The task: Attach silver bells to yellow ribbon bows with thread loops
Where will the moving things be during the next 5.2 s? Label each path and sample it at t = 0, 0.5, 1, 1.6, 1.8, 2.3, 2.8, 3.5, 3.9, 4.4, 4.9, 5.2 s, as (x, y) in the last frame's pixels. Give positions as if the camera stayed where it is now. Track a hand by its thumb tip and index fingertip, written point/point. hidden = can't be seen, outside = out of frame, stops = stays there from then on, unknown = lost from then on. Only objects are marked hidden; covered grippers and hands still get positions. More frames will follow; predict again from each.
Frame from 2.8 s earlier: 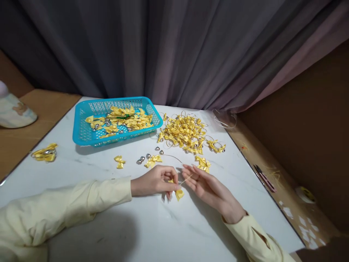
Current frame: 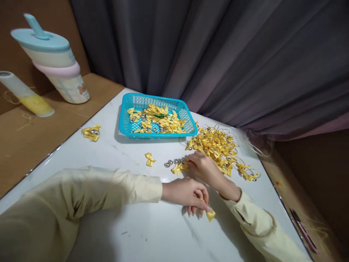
yellow ribbon bow: (209, 213) (209, 213) (210, 221) (216, 221) (218, 217) (221, 206) (212, 179) (226, 164) (224, 167) (221, 168) (220, 173) (220, 175)
small silver bell: (183, 160) (181, 161) (199, 159) (254, 174) (270, 179) (246, 222) (218, 219) (207, 187) (207, 183) (206, 192) (210, 194) (210, 191)
thin gold thread: (192, 175) (191, 175) (209, 188) (234, 202) (245, 205) (273, 213) (241, 206) (232, 180) (230, 186) (228, 184) (227, 186) (226, 186)
left hand: (216, 215)/(205, 205) (214, 214)/(204, 205) (220, 226)/(205, 209) (223, 223)/(209, 211) (221, 219)/(210, 210) (227, 213)/(211, 206) (210, 182)/(209, 182) (226, 163)/(220, 169) (222, 166)/(214, 176) (224, 168)/(214, 174) (223, 171)/(214, 176) (223, 173)/(215, 179)
right hand: (189, 160)/(186, 165) (185, 163)/(180, 165) (201, 161)/(201, 162) (278, 189)/(273, 187) (300, 198)/(298, 198) (348, 236)/outside outside/(309, 260) (250, 182)/(238, 173) (249, 179)/(240, 184) (239, 178)/(235, 189) (232, 178)/(235, 190) (232, 180)/(235, 190)

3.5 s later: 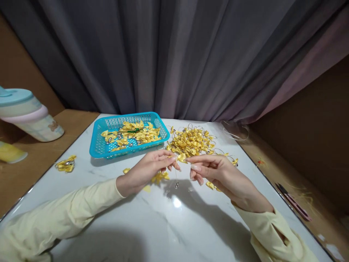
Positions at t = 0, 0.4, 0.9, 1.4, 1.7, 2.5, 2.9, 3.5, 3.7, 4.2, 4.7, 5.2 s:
yellow ribbon bow: (181, 158) (181, 161) (180, 163) (181, 168) (180, 169) (181, 171) (181, 171) (179, 169) (178, 170) (179, 175) stops
small silver bell: (177, 185) (177, 180) (179, 190) (184, 190) (184, 187) (186, 184) (186, 183) (184, 187) (185, 181) (186, 187) (183, 179) (182, 182)
thin gold thread: (184, 171) (184, 176) (185, 175) (186, 178) (185, 178) (186, 176) (186, 175) (183, 178) (181, 180) (182, 183) (183, 165) (180, 169)
left hand: (179, 157)/(178, 164) (178, 161)/(175, 172) (180, 162)/(177, 171) (181, 165)/(177, 172) (181, 167)/(178, 174) (182, 168)/(178, 174) (183, 168)/(179, 174) (182, 168)/(178, 174) (182, 169)/(177, 175) (181, 175)/(180, 180) (180, 171)/(176, 180) (182, 173)/(179, 179)
right hand: (193, 167)/(187, 163) (192, 165)/(191, 173) (188, 167)/(189, 178) (187, 169)/(191, 179) (190, 171)/(191, 179) (191, 174)/(192, 179) (191, 173)/(192, 179) (187, 166)/(189, 178) (186, 166)/(189, 177) (184, 170)/(186, 178) (186, 166)/(188, 175) (182, 169)/(185, 180)

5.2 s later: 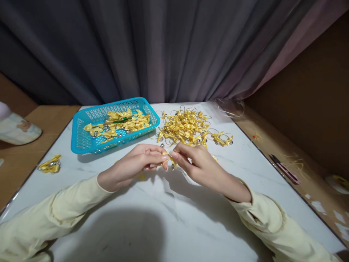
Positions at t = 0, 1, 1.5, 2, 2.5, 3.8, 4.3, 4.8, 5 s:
yellow ribbon bow: (171, 158) (172, 149) (173, 154) (174, 156) (174, 155) (171, 150) (174, 157) (173, 153) (171, 151)
small silver bell: (173, 167) (164, 179) (159, 187) (171, 182) (168, 172) (165, 156) (175, 161) (174, 158) (173, 158)
thin gold thread: (170, 154) (165, 165) (162, 171) (171, 167) (171, 162) (179, 141) (181, 145) (173, 144) (173, 145)
left hand: (172, 158)/(170, 164) (168, 149)/(168, 150) (169, 151)/(170, 154) (168, 152)/(168, 157) (169, 151)/(169, 157) (166, 147)/(165, 149) (168, 152)/(166, 157) (168, 149)/(168, 154) (167, 152)/(166, 156)
right hand: (171, 154)/(177, 164) (166, 153)/(168, 160) (170, 152)/(170, 163) (170, 149)/(169, 154) (174, 149)/(172, 154) (186, 136)/(189, 148) (188, 137)/(189, 147) (182, 152)/(173, 141) (175, 175)/(169, 150)

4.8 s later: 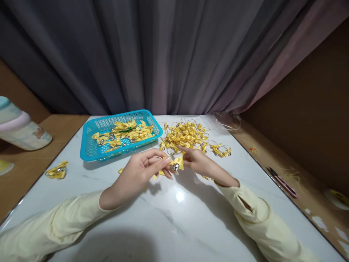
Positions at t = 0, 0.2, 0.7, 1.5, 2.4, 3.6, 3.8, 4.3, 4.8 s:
yellow ribbon bow: (176, 162) (173, 161) (174, 162) (175, 165) (178, 173) (175, 186) (171, 194) (169, 200) (163, 187)
small silver bell: (176, 167) (175, 167) (171, 169) (171, 171) (174, 177) hidden hidden hidden hidden
thin gold thread: (175, 154) (175, 155) (173, 158) (175, 159) (174, 160) (180, 178) (178, 178) (172, 177) (169, 170)
left hand: (171, 159)/(171, 163) (170, 161)/(169, 165) (167, 163)/(168, 167) (169, 166)/(169, 172) (176, 168)/(172, 177) (178, 180)/(174, 192) (174, 190)/(171, 199) (169, 199)/(168, 205) (165, 188)/(166, 181)
right hand: (183, 162)/(174, 151) (177, 183)/(171, 160) (172, 167)/(174, 178) (172, 172)/(175, 177) (178, 173)/(185, 182) (189, 176)/(187, 181) (186, 173)/(183, 176) (172, 163)/(167, 165) (166, 160)/(169, 162)

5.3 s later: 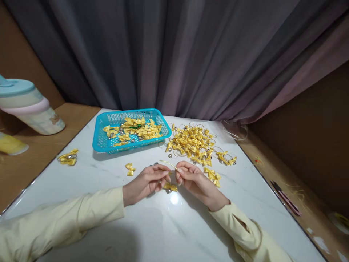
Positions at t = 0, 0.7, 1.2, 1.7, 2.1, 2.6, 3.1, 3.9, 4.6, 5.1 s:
thin gold thread: (170, 164) (178, 174) (175, 179) (174, 188) (175, 190) (174, 188) (173, 194) stops
left hand: (170, 173)/(170, 172) (168, 171)/(170, 177) (170, 183)/(166, 195) (171, 190)/(168, 204) (173, 191)/(172, 205) (173, 192)/(171, 202) (172, 195)/(167, 205) (173, 189)/(171, 203) stops
right hand: (178, 172)/(177, 169) (189, 165)/(186, 163) (183, 180)/(177, 170) (179, 187)/(174, 175) (179, 189)/(174, 177) (176, 185)/(174, 178) (175, 191)/(173, 197) (173, 192)/(174, 201) (174, 194)/(174, 199) (175, 192)/(174, 197)

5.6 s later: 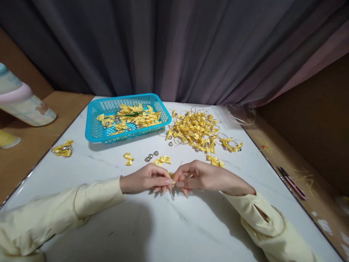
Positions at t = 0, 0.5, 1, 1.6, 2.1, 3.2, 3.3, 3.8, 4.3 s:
yellow ribbon bow: (172, 175) (173, 176) (172, 176) (175, 190) (172, 203) (173, 202) (172, 202) (174, 197) (175, 192)
small silver bell: hidden hidden hidden hidden (168, 206) (169, 205) (168, 204) (169, 200) (173, 196)
thin gold thread: (173, 184) (173, 186) (174, 187) (179, 185) (177, 214) (178, 219) (178, 217) (178, 213) (177, 214)
left hand: (173, 181)/(170, 192) (174, 183)/(171, 191) (174, 186)/(171, 192) (172, 193)/(174, 191) (151, 221)/(157, 217) (152, 209)/(163, 202) (152, 215)/(167, 209) (163, 183)/(167, 176) (172, 187)/(168, 183)
right hand: (176, 186)/(173, 189) (179, 187)/(174, 192) (178, 188)/(175, 193) (188, 193)/(176, 196) (185, 213)/(183, 207) (186, 223)/(181, 212) (186, 222)/(181, 211) (186, 218)/(181, 210) (183, 215)/(179, 211)

